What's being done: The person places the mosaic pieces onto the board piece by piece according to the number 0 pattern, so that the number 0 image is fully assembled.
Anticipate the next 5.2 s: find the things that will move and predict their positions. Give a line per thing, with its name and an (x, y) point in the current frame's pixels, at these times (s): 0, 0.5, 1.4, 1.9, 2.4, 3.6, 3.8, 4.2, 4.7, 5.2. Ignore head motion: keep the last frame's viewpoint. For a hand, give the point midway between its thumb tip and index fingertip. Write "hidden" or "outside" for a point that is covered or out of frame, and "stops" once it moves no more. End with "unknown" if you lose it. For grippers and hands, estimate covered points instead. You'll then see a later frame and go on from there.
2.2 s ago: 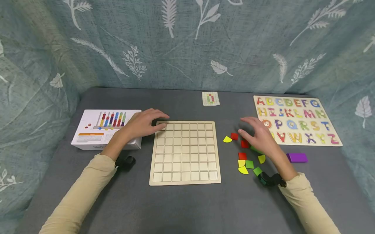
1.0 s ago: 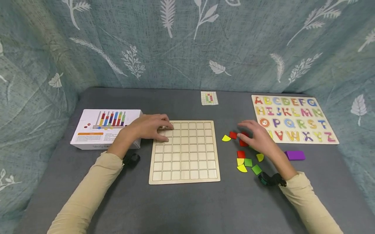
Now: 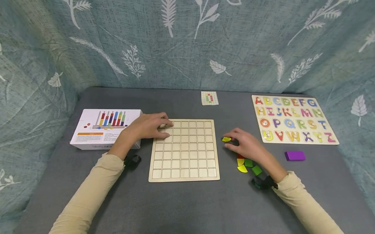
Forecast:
yellow quarter-circle mosaic piece: (226, 139) (226, 140) (225, 139) (226, 139) (224, 140) (225, 134) (221, 130) (197, 131) (182, 129) (177, 130)
right hand: (216, 141) (216, 143) (216, 139) (217, 140) (216, 141) (214, 136) (210, 133) (188, 130) (174, 131) (169, 131)

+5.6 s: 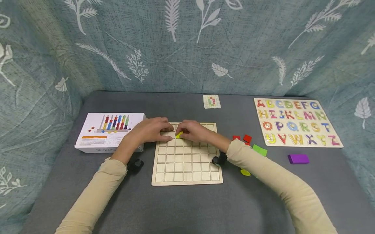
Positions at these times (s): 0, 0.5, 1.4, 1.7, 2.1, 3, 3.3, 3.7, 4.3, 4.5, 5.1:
right hand: (171, 136) (171, 136) (227, 157) (234, 157) (240, 160) (253, 161) stops

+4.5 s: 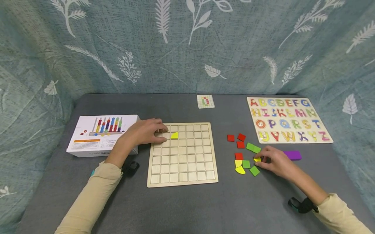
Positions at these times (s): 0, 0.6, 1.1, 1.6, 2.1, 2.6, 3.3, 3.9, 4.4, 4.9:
yellow quarter-circle mosaic piece: (257, 159) (258, 160) (258, 159) (206, 142) (190, 134) stops
right hand: (245, 161) (245, 161) (245, 159) (196, 143) (180, 137) (179, 137) (182, 140) (223, 143) (234, 149) (231, 153)

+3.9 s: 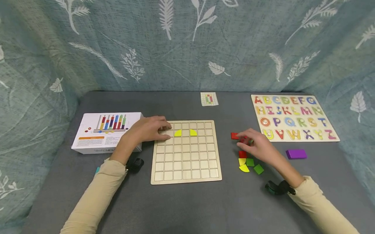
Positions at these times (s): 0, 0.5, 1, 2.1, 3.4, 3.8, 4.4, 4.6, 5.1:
red square mosaic piece: (243, 154) (243, 154) (243, 154) (241, 155) (243, 153) (243, 149) (238, 151) (236, 150) (229, 149)
right hand: (227, 141) (238, 147) (235, 151) (231, 154) (232, 154) (233, 151) (227, 153) (226, 152) (219, 151)

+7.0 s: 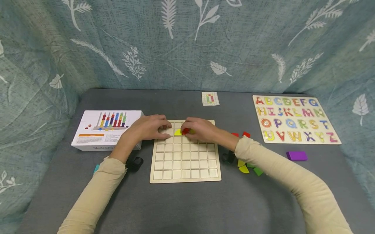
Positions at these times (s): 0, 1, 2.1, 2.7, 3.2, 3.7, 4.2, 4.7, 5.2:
red square mosaic piece: (247, 135) (247, 135) (247, 135) (247, 135) (245, 136) (246, 134) (247, 133) (218, 139) (195, 136)
right hand: (176, 134) (186, 141) (233, 143) (234, 137) (235, 136) (236, 135) (236, 134) (208, 140) (186, 138)

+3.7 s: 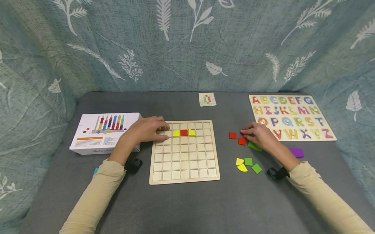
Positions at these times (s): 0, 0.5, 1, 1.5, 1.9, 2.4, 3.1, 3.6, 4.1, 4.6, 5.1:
red square mosaic piece: (243, 133) (244, 132) (216, 139) (193, 136) (193, 137) stops
right hand: (233, 134) (233, 134) (206, 140) (184, 138) (183, 139) (184, 141) (182, 142) (182, 142) (182, 142) (210, 140) (236, 144)

